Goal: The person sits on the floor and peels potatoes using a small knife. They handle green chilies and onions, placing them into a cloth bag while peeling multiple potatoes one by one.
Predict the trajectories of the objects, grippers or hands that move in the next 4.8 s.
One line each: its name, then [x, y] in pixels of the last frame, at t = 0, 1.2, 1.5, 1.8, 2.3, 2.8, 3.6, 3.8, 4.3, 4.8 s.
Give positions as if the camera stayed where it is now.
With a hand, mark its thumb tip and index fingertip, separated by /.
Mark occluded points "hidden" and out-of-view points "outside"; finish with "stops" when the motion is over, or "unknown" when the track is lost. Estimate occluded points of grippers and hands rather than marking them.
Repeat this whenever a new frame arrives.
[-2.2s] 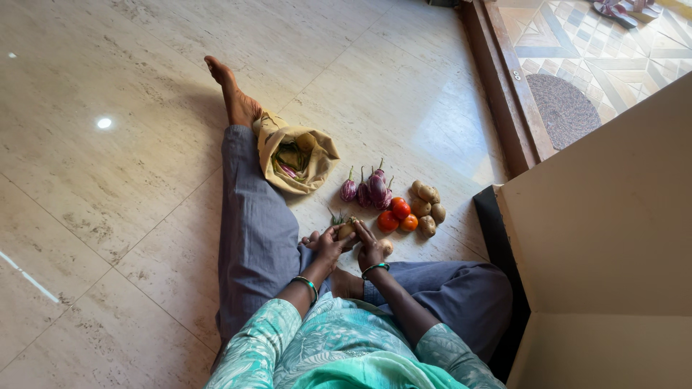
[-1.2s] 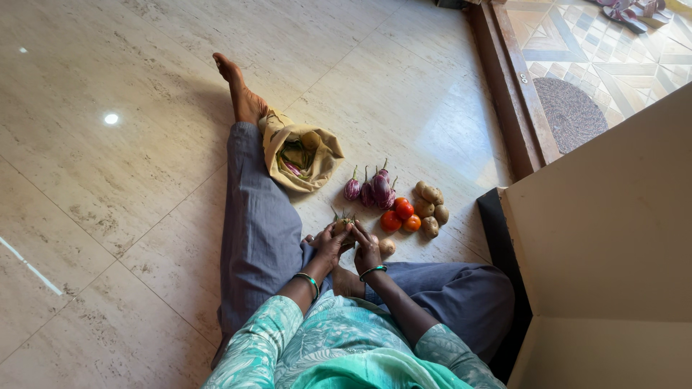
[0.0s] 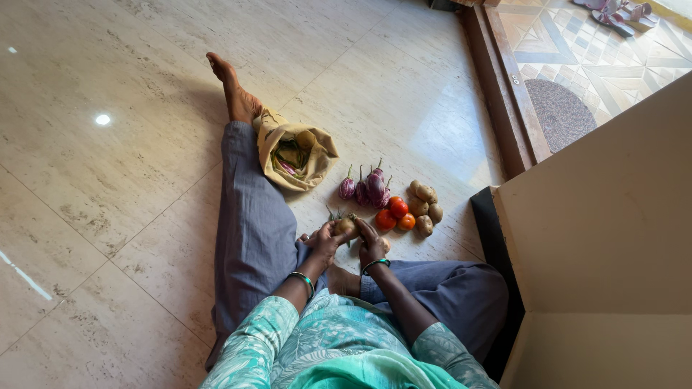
left hand: [351, 228]/[344, 217] [360, 245]/[353, 222] [354, 238]/[341, 216] [353, 236]/[338, 214] [352, 239]/[341, 216] [355, 238]/[342, 213] [349, 224]/[344, 213] [347, 219]/[339, 211] [349, 229]/[342, 216] [349, 230]/[349, 219]
right hand: [366, 242]/[356, 219] [361, 234]/[356, 221] [356, 237]/[352, 223] [354, 238]/[351, 225] [356, 237]/[352, 226] [356, 232]/[352, 220] [361, 232]/[359, 217] [357, 237]/[355, 221] [350, 239]/[354, 222] [356, 239]/[357, 222]

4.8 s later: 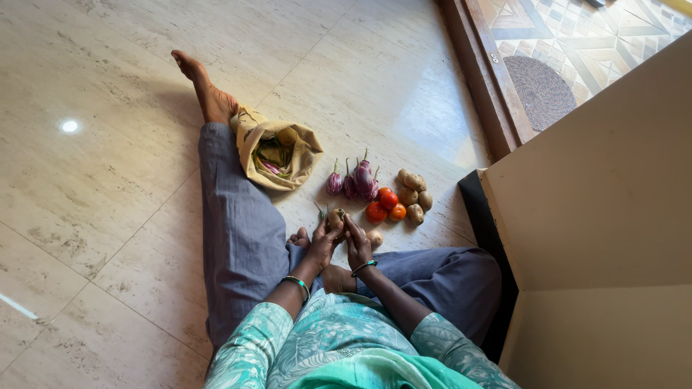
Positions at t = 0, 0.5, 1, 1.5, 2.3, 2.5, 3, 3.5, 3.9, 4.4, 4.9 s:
brown potato: [335, 219] [328, 221] [349, 226] [453, 182] [427, 185] [428, 188] [427, 181] stops
small dark checked cloth: [343, 215] [338, 216] [353, 213] hidden hidden hidden [443, 184] [417, 205] [415, 205] [410, 208] [411, 211]
left hand: [340, 224]/[338, 212] [329, 222]/[330, 214] [348, 229]/[352, 223] [302, 199]/[299, 189] [281, 196]/[279, 188] [281, 197]/[280, 189] [281, 186]/[280, 179] [280, 148]/[277, 134] [279, 146]/[281, 145] [278, 145]/[279, 147] [268, 135]/[258, 134]
right hand: [348, 232]/[347, 215] [343, 236]/[342, 217] [354, 242]/[358, 209] [440, 183]/[458, 166] [426, 181]/[425, 167] [432, 185]/[428, 173] [437, 181]/[438, 173] [422, 206]/[423, 196] [419, 204]/[419, 195] [414, 205]/[414, 196] [414, 208]/[415, 199]

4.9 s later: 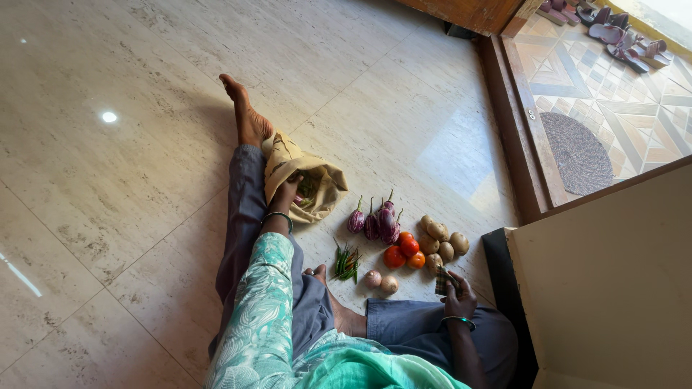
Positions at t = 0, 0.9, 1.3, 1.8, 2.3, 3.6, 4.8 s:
small dark checked cloth: [443, 282] [359, 281] [357, 286] [356, 278] [361, 280] [360, 277] [422, 269]
left hand: [306, 174]/[296, 170] [361, 283]/[363, 276] [362, 288]/[364, 275] [361, 283]/[361, 269] [362, 287]/[364, 272] [363, 286]/[360, 268] [326, 218]/[325, 210]
right hand: [448, 280]/[450, 269] [369, 293]/[359, 280] [369, 292]/[359, 282] [370, 292]/[358, 280] [373, 291]/[361, 279] [374, 288]/[359, 274] [429, 282]/[422, 265]

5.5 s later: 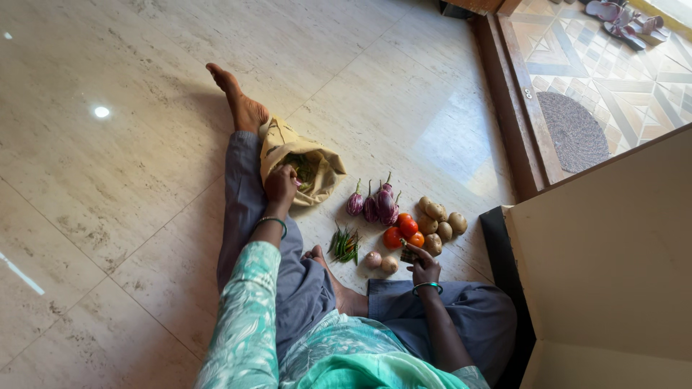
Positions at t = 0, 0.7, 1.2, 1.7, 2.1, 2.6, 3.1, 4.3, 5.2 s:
small dark checked cloth: [409, 252] [372, 252] [367, 256] [366, 261] [363, 262] [364, 263] [368, 264] [436, 263] [430, 260]
green chili: [296, 180] [353, 252] [358, 261] [357, 260] [354, 260] [355, 261] [358, 262] hidden hidden
left hand: [293, 177]/[294, 173] [358, 251]/[357, 250] [369, 268]/[370, 255] [367, 264]/[368, 254] [367, 264]/[366, 253] [367, 266]/[365, 252] [372, 271]/[372, 259] [309, 187]/[307, 168] [304, 185]/[301, 180]
right hand: [415, 257]/[410, 242] [378, 261]/[371, 249] [381, 265]/[372, 250] [380, 268]/[368, 257] [376, 267]/[368, 258] [379, 269]/[367, 261] [379, 266]/[368, 259] [446, 271]/[439, 256] [438, 266]/[431, 252]

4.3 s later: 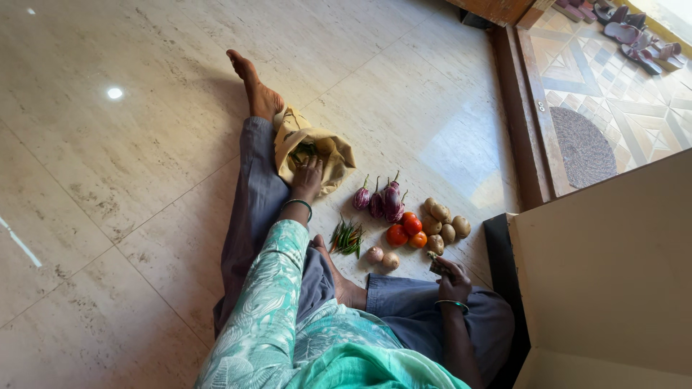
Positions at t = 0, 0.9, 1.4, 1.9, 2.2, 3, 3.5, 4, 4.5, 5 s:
small dark checked cloth: [437, 264] [431, 261] [430, 263] [409, 261] [370, 253] [362, 261] [365, 260] [393, 257] [428, 266] [426, 265]
green chili: hidden hidden [317, 162] [343, 228] [361, 254] [357, 260] [359, 256] [354, 245] hidden hidden
left hand: [320, 176]/[320, 157] [315, 174]/[312, 169] [315, 159]/[319, 156] [346, 226]/[342, 209] [357, 244]/[351, 236] [369, 270]/[373, 246] [370, 269]/[374, 242] [355, 261]/[358, 237] [341, 222]/[343, 214] [324, 181]/[324, 169]
right hand: [445, 272]/[440, 258] [438, 267]/[433, 253] [436, 268]/[432, 253] [416, 266]/[412, 253] [381, 258]/[376, 246] [371, 268]/[361, 258] [379, 265]/[368, 256] [398, 264]/[392, 251] [435, 274]/[431, 259] [431, 270]/[429, 255]

